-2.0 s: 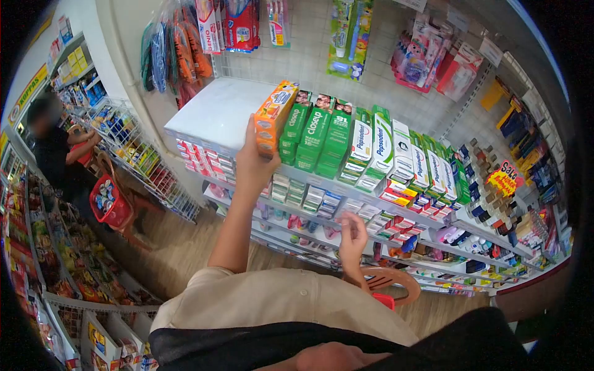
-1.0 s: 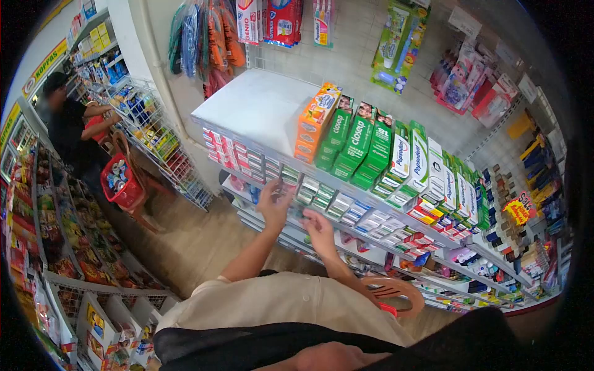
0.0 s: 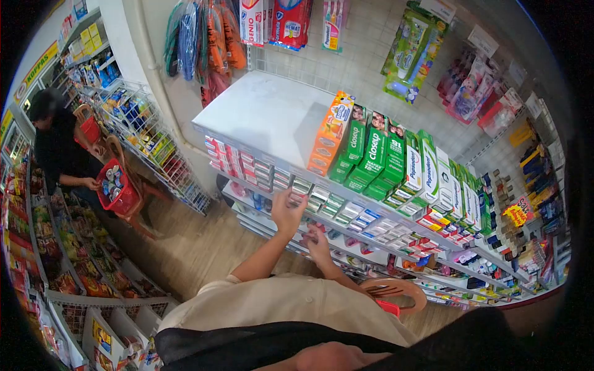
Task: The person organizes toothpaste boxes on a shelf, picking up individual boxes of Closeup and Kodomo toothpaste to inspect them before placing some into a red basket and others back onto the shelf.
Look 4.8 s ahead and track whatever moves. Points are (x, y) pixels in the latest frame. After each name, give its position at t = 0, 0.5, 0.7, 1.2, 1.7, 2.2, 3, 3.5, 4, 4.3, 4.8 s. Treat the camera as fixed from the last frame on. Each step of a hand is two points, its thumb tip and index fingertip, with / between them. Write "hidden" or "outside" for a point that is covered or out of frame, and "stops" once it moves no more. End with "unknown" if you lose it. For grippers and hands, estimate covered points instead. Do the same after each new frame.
left hand: (306, 196)/(291, 187) (305, 199)/(291, 188) (305, 199)/(289, 191) (303, 200)/(288, 193) (302, 203)/(287, 194) (302, 205)/(287, 195) (302, 205)/(288, 194) (324, 201)/(309, 191) (323, 203)/(307, 193) (322, 202)/(307, 192) (328, 196)/(310, 186)
right hand: (305, 239)/(307, 223) (330, 254)/(334, 246) (329, 257)/(333, 251) (333, 264)/(334, 258) (335, 267)/(337, 260) (336, 269)/(336, 265) (334, 269)/(335, 267) (333, 267)/(335, 262) (335, 269)/(337, 264) stops

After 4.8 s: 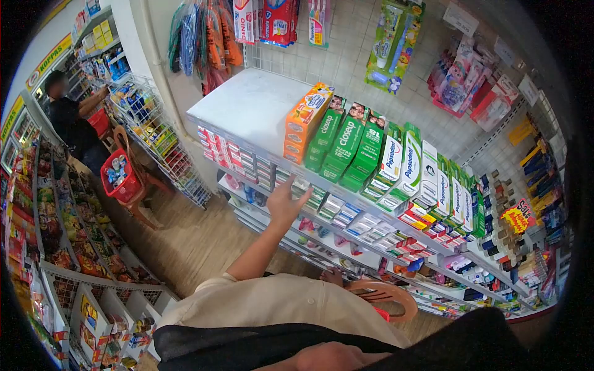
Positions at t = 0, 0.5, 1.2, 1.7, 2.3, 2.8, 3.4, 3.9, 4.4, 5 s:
left hand: (309, 188)/(292, 176) (310, 184)/(292, 173) (308, 183)/(289, 173) (310, 198)/(303, 186) (316, 193)/(311, 182) (317, 194)/(310, 182) (317, 204)/(309, 190) (319, 205)/(310, 187) (322, 205)/(310, 187) (326, 209)/(308, 185)
right hand: (324, 268)/(324, 267) (322, 264)/(322, 265) (309, 213)/(310, 201) (310, 217)/(328, 194) (313, 211)/(332, 190) (312, 209)/(331, 191) (308, 215)/(328, 194) stops

